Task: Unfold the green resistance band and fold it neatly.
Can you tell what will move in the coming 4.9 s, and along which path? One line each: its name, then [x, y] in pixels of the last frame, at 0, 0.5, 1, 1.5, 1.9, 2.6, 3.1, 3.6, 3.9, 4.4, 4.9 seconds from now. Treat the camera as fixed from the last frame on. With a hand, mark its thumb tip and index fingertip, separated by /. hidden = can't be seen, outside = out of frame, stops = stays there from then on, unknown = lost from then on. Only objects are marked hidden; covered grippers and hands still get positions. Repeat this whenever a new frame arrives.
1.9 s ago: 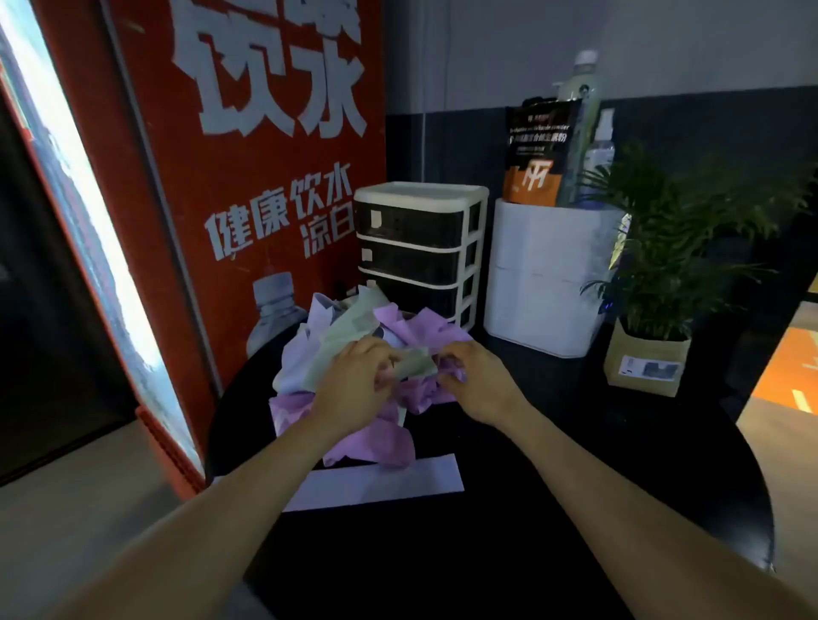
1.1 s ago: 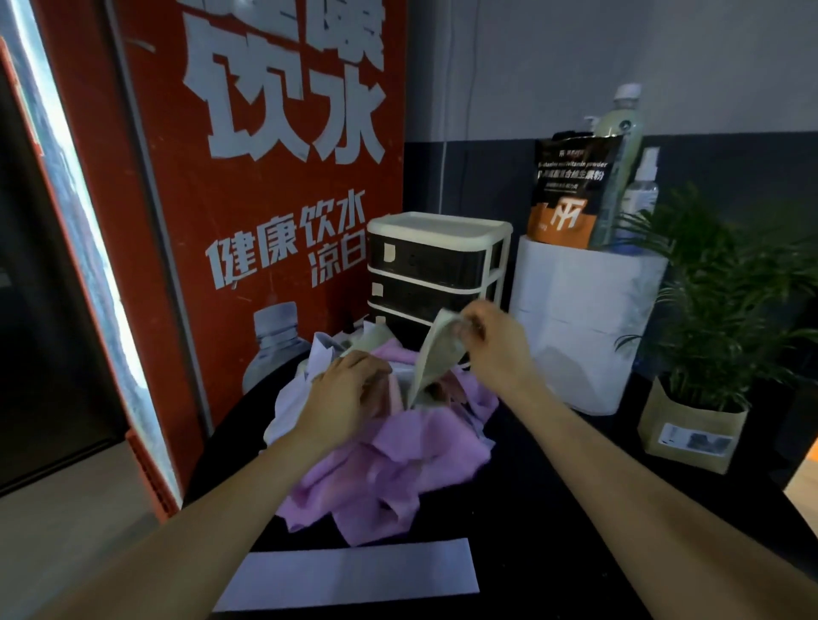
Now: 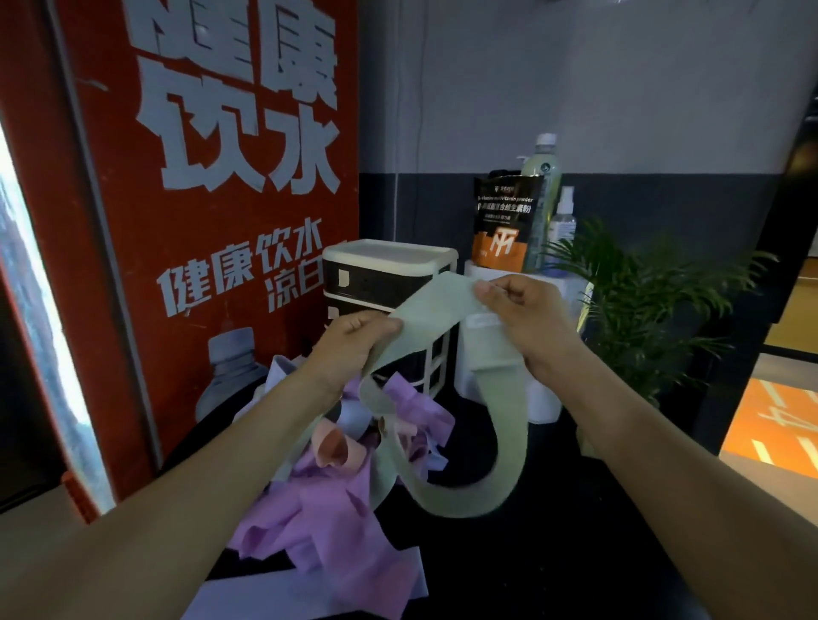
green resistance band: [479, 352] [463, 458] [450, 497] [425, 509] [465, 479] [441, 481] [451, 486] [462, 501] [497, 527] [557, 525] [585, 517]
left hand: [398, 321]/[403, 333] [452, 401]/[440, 402] [396, 346]/[408, 367] [443, 364]/[443, 378] [428, 463]/[411, 456] [389, 448]/[377, 459] [368, 450]/[385, 396] [335, 431]/[347, 435] [389, 441]/[377, 451] [456, 452]/[439, 458] [454, 470]/[448, 482]
right hand: [474, 283]/[477, 299] [455, 340]/[458, 364] [438, 383]/[431, 380] [460, 357]/[461, 380] [523, 341]/[516, 368] [568, 374]/[556, 406] [574, 403]/[570, 436] [595, 439]/[590, 455] [623, 460]/[614, 468] [656, 501]/[647, 510] [683, 516]/[675, 518]

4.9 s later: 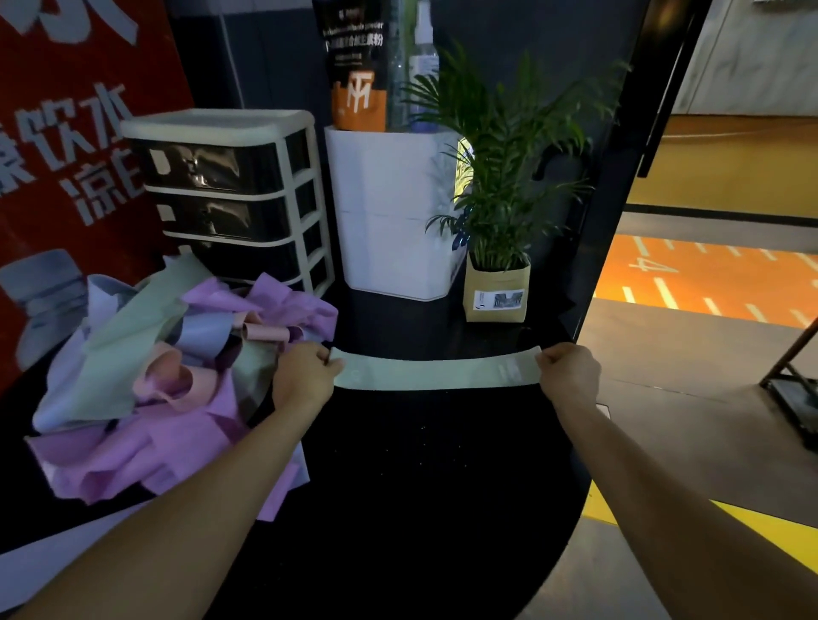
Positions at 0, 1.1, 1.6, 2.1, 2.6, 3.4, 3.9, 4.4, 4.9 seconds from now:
green resistance band: [436, 373] [349, 392] stops
green resistance band: [132, 332] [141, 297] [128, 317] [126, 323] [112, 318] [188, 161] [157, 179] [157, 174] [124, 169]
pile of purple and pink bands: [173, 390] [165, 406] [149, 408] [148, 418] stops
left hand: [338, 360]/[332, 372] [154, 315]/[157, 294] [138, 333]/[115, 335] [132, 284]/[110, 289] [121, 261]/[116, 261] [238, 200]/[212, 126] [133, 173]/[153, 161] [117, 153]/[122, 180] [79, 120]/[97, 139]
right hand: [546, 353]/[542, 357] [262, 315]/[265, 307] [203, 313]/[203, 303] [198, 279]/[196, 271] [170, 297]/[175, 278] [225, 159]/[229, 166] [252, 161]/[251, 161] [233, 148]/[198, 144] [196, 147]/[163, 140]

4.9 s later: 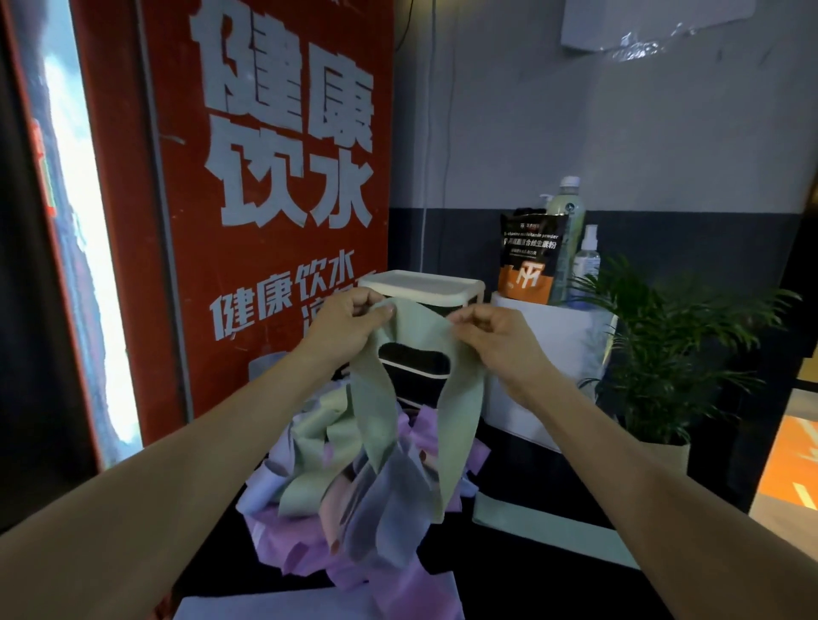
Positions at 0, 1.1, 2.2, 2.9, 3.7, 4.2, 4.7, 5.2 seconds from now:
green resistance band: [419, 339] [472, 517] [438, 495] [460, 466] [485, 448] [441, 494] [370, 522] [344, 485]
lavender resistance band: [390, 505] [387, 563] [358, 377] [384, 508] [384, 508] [384, 508] [378, 552] [401, 397]
left hand: [393, 304]/[396, 314] [420, 477]/[433, 469] [337, 321]/[339, 328] [457, 395]/[457, 389] [485, 385]/[490, 382] [430, 384]/[422, 389] [339, 430]/[340, 431] [334, 409]/[327, 414]
right hand: [452, 325]/[443, 323] [468, 456]/[478, 453] [482, 486]/[500, 484] [473, 395]/[487, 399] [517, 347]/[532, 359] [463, 382]/[438, 393] [397, 510]/[385, 520] [424, 313]/[425, 315]

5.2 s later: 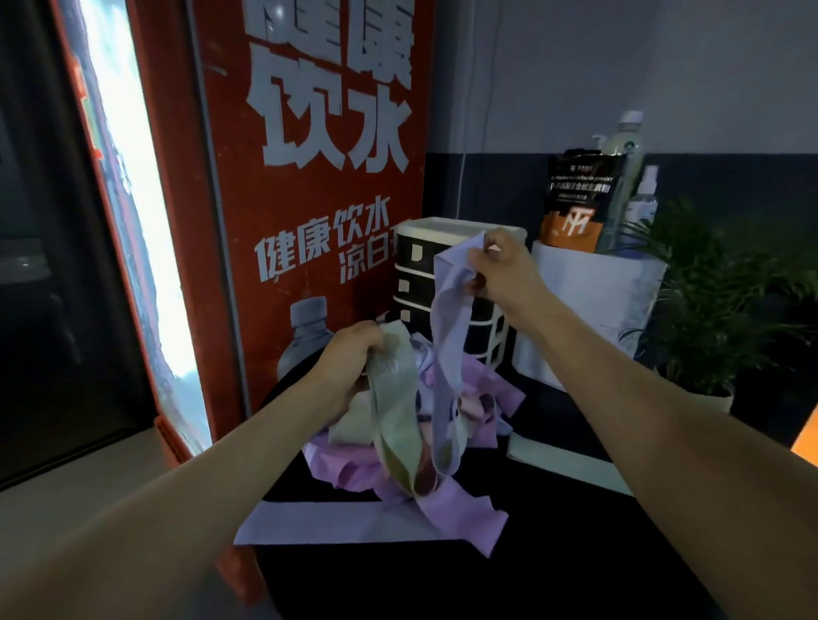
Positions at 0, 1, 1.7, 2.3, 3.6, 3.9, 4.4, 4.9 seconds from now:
green resistance band: [396, 409] [420, 407] [526, 376] [613, 473] [618, 474] [622, 475] [620, 475] [650, 485]
lavender resistance band: [450, 332] [438, 387] stops
left hand: [385, 342]/[382, 344] [399, 324]/[397, 322] [439, 320]/[439, 314] [519, 433]/[516, 427] [518, 458]/[513, 437] [520, 458]/[518, 435] [527, 463]/[527, 441] [465, 429]/[475, 413]
right hand: [474, 253]/[475, 254] [419, 316]/[408, 338] [597, 433]/[607, 446] [726, 483]/[723, 468] [640, 486]/[628, 473] [644, 486]/[631, 473] [644, 489]/[629, 473] [500, 449]/[490, 436]

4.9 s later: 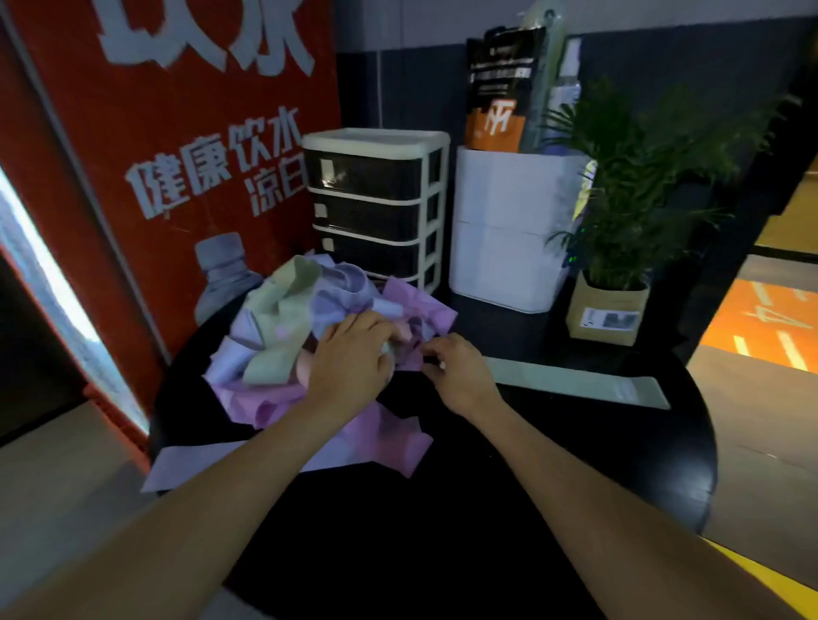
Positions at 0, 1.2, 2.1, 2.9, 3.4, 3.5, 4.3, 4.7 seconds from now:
green resistance band: [281, 317] [281, 317] [253, 253] [285, 224] [370, 227] [372, 251] [406, 255] [481, 252]
lavender resistance band: [345, 294] [327, 302] [337, 319] stops
left hand: [384, 351]/[395, 334] [291, 313]/[300, 298] [250, 178]/[245, 179] [252, 106]/[237, 110] [328, 128]/[351, 145] [348, 135]/[368, 145] [463, 165]/[425, 132] [456, 299]/[452, 285]
right hand: [426, 367]/[416, 356] [348, 283]/[348, 275] [344, 238]/[324, 227] [329, 160]/[310, 154] [363, 129]/[371, 130] [362, 129]/[366, 128] [433, 126]/[431, 130] [591, 175]/[584, 201]

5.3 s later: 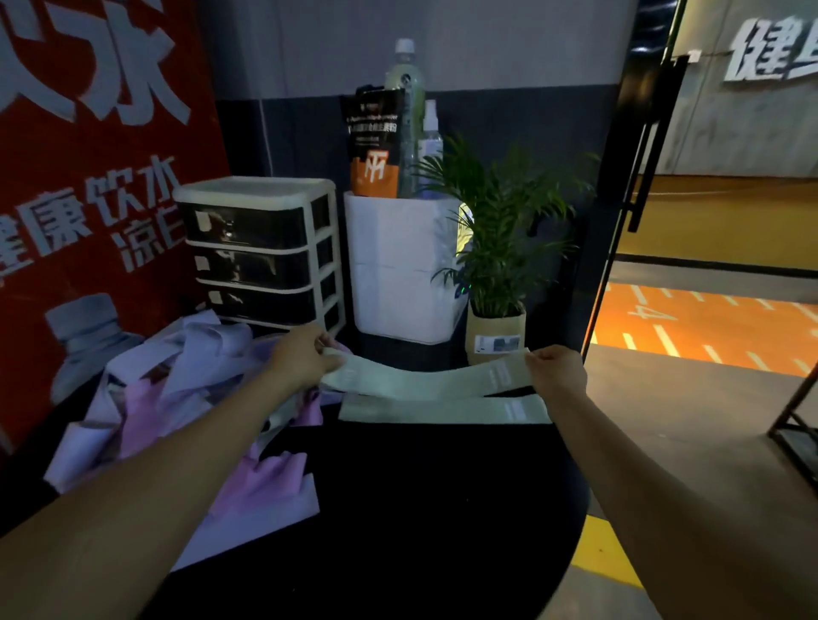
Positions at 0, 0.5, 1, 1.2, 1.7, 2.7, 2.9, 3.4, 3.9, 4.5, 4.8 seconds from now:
green resistance band: [428, 382] [447, 408] [438, 409] [438, 408] [440, 409] [337, 412] stops
green resistance band: [280, 404] [280, 404] [280, 404] [280, 404] [280, 404] [275, 412] [262, 418] [222, 325] [224, 312] [246, 331] [244, 339]
pile of purple and pink bands: [185, 415] [185, 415] [185, 415] [185, 415] [185, 415] [195, 422] [186, 424] [184, 397] [181, 411] [203, 410] [198, 427]
left hand: [339, 356]/[335, 349] [362, 396]/[355, 381] [351, 420]/[354, 398] [349, 418]/[348, 391] [351, 417]/[352, 393] [231, 442]/[237, 401] [187, 414]/[198, 406] [125, 346]/[133, 338] [190, 362]/[190, 339] [189, 341]/[201, 344] [196, 312]/[219, 293]
right hand: [531, 353]/[525, 361] [545, 391]/[543, 396] [452, 421]/[455, 400] [461, 416]/[454, 404] [468, 417]/[458, 403] [268, 438]/[277, 398] [274, 399]/[271, 404] [233, 270]/[224, 279] [237, 227]/[226, 230] [268, 287]/[269, 280] [228, 325]/[233, 326]

